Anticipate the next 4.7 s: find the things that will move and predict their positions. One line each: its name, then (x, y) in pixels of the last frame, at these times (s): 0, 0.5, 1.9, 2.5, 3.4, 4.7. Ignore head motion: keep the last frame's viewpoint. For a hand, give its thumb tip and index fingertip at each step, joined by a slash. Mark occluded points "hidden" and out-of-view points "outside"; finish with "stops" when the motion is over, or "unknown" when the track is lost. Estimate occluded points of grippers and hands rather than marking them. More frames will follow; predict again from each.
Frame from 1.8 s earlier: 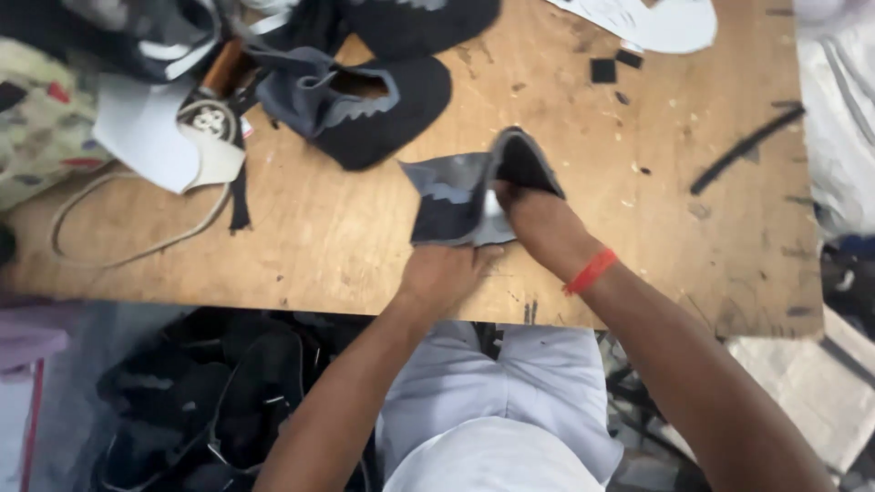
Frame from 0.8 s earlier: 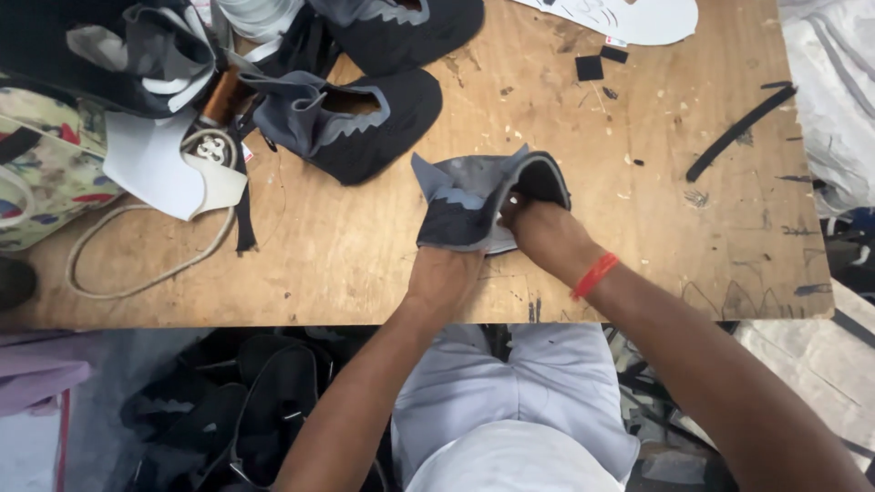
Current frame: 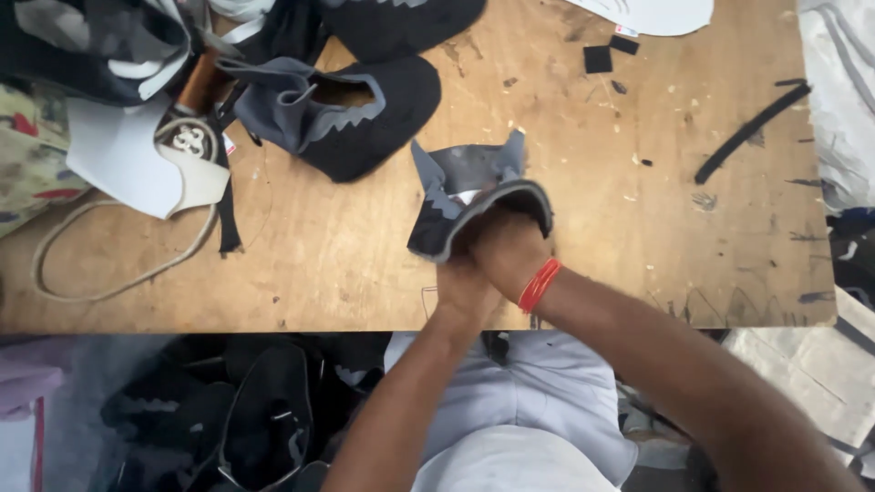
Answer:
black and grey shoe upper: (479, 195) (504, 171) (535, 194) (488, 228) (488, 180) (527, 195)
left hand: (509, 242)/(493, 200) (508, 241)/(495, 208) (495, 229)/(496, 221) (463, 268)/(482, 239) (481, 206)/(481, 194) (535, 295)/(539, 295)
right hand: (482, 240)/(481, 217) (483, 177)/(489, 155) (511, 248)/(500, 227) (496, 237)/(480, 206) (504, 230)/(494, 205) (484, 248)/(481, 220)

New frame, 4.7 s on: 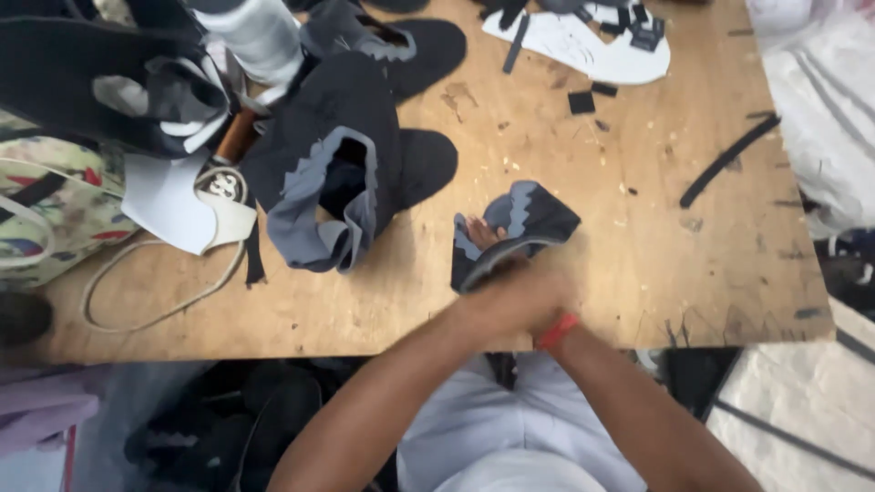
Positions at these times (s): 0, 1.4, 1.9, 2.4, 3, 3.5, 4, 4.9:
black and grey shoe upper: (515, 232) (435, 260) (429, 260) (447, 262) (456, 247) (452, 239) (454, 239) (464, 258)
left hand: (528, 321)/(533, 323) (444, 304)/(451, 281) (444, 271)/(448, 251) (462, 277)/(471, 246) (475, 245)/(480, 225) (473, 247)/(474, 241) (479, 248)/(480, 238) (464, 297)/(462, 263)
right hand: (480, 280)/(477, 257) (483, 248)/(489, 250) (485, 271)/(470, 260) (482, 277)/(465, 258) (501, 260)/(501, 256) (499, 263)/(496, 258) (496, 270)/(490, 261) (481, 318)/(480, 262)

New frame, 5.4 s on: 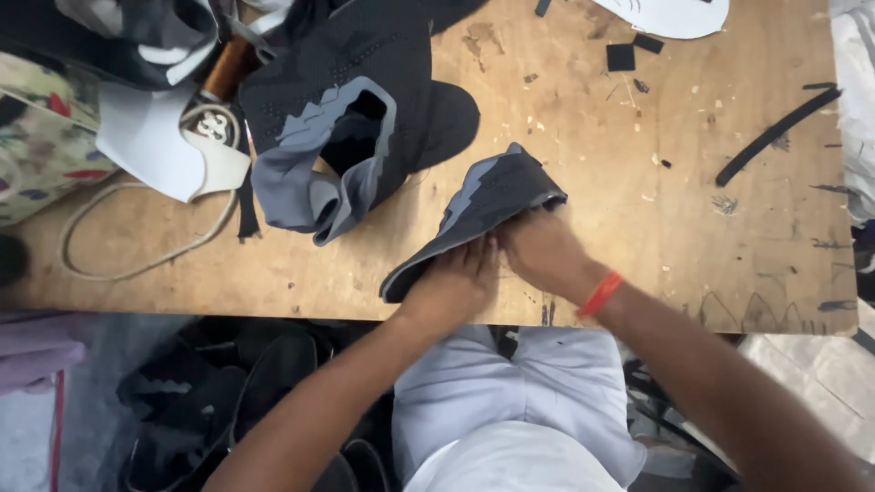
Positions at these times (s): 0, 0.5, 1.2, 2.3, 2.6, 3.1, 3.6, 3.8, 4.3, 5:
black and grey shoe upper: (479, 212) (433, 232) (513, 195) (518, 191) (526, 189) (522, 208) (516, 224) (528, 200) (512, 213) (329, 377)
black and grey shoe upper: (336, 116) (336, 116) (336, 116) (336, 116) (336, 116) (336, 116) (336, 116) (336, 116) (336, 116) (312, 117)
left hand: (481, 272)/(483, 238) (502, 275)/(504, 241) (465, 220)/(471, 193) (470, 234)/(471, 213) (476, 231)/(476, 215) (494, 258)/(484, 218) (507, 282)/(493, 234) (508, 294)/(500, 239) (510, 294)/(539, 259) (335, 405)/(322, 355)
right hand: (495, 248)/(492, 225) (478, 213)/(460, 165) (501, 216)/(483, 186) (501, 201)/(492, 176) (501, 195)/(492, 173) (518, 227)/(504, 205) (528, 272)/(499, 261) (523, 218)/(513, 195) (477, 267)/(466, 237) (295, 212)/(305, 191)

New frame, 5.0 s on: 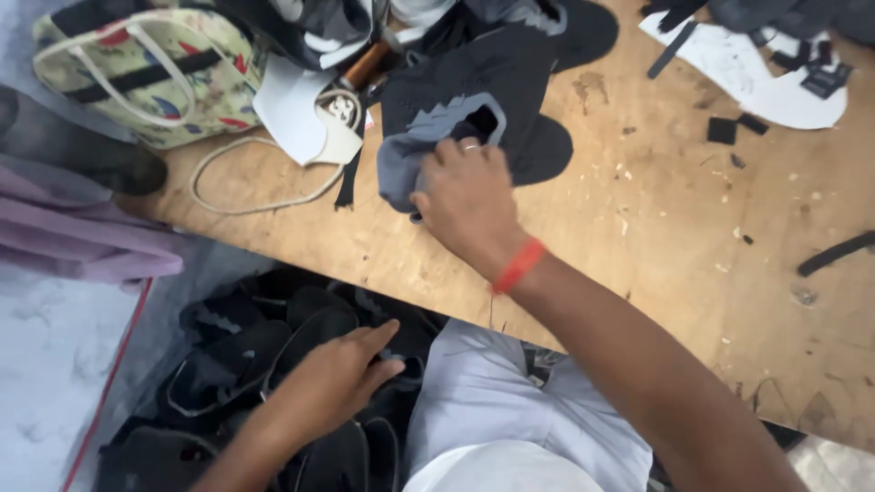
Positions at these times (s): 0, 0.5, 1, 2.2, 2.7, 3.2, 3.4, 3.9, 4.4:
black and grey shoe upper: (458, 116) (524, 254) (546, 265) (507, 258) (578, 213) (595, 218) (595, 218) (613, 202) (626, 200)
left hand: (395, 375)/(391, 328) (509, 311)/(517, 249) (520, 386)/(587, 366) (498, 367)/(512, 337) (573, 265)/(575, 224) (563, 268)/(568, 239) (589, 265)/(593, 231) (601, 262)/(589, 225) (596, 255)/(595, 227)
right hand: (417, 192)/(430, 176) (626, 236)/(627, 245) (709, 292)/(681, 297) (811, 300)/(806, 294) (597, 237)/(597, 225) (601, 252)/(605, 253) (601, 255)/(604, 264) (585, 199)/(589, 183) (590, 195)/(607, 184)

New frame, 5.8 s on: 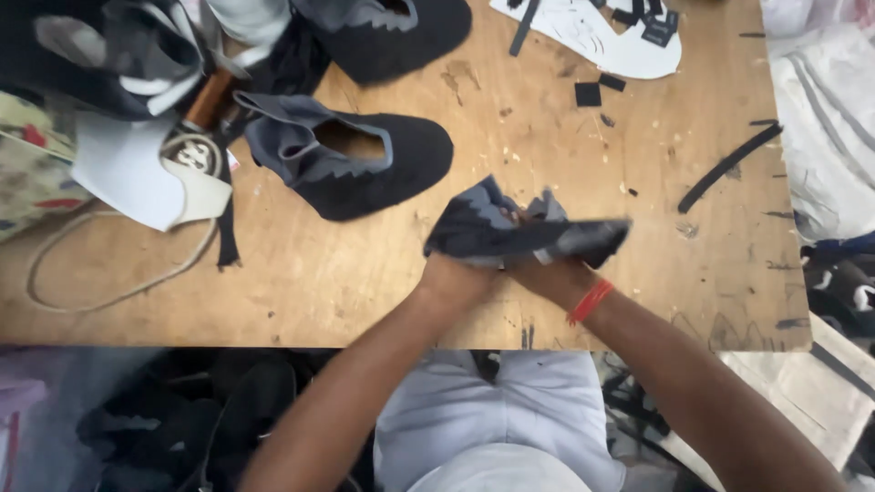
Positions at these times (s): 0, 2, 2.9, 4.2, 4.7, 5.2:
black and grey shoe upper: (517, 232) (563, 245) (495, 204) (444, 226) (441, 245) (433, 249)
right hand: (501, 259)/(495, 225) (565, 242)/(563, 225) (472, 275)/(468, 238) (492, 242)/(483, 227) (474, 272)/(471, 250) (474, 300)/(468, 272)

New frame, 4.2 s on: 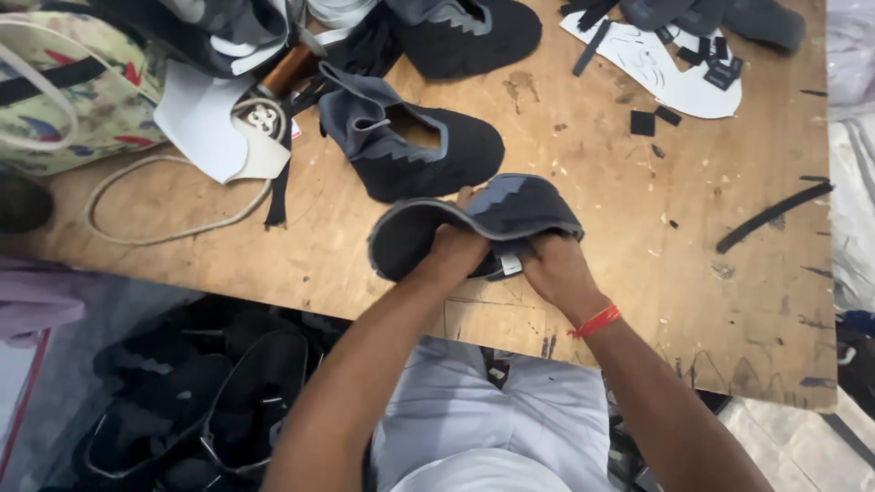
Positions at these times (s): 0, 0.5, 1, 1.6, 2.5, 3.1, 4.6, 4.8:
black and grey shoe upper: (476, 227) (471, 245) (463, 248) (441, 251) (543, 245) (542, 243) (560, 251) (561, 252)
left hand: (494, 215)/(488, 200) (480, 266)/(497, 229) (472, 297)/(483, 236) (507, 310)/(500, 268) (499, 240)/(493, 224) (489, 245)/(490, 220) (511, 304)/(514, 267) (523, 310)/(519, 267)
right hand: (522, 249)/(515, 234) (500, 276)/(500, 254) (497, 303)/(493, 275) (509, 235)/(505, 193) (515, 244)/(514, 219) (525, 248)/(518, 226) (554, 258)/(546, 237) (564, 263)/(557, 239)

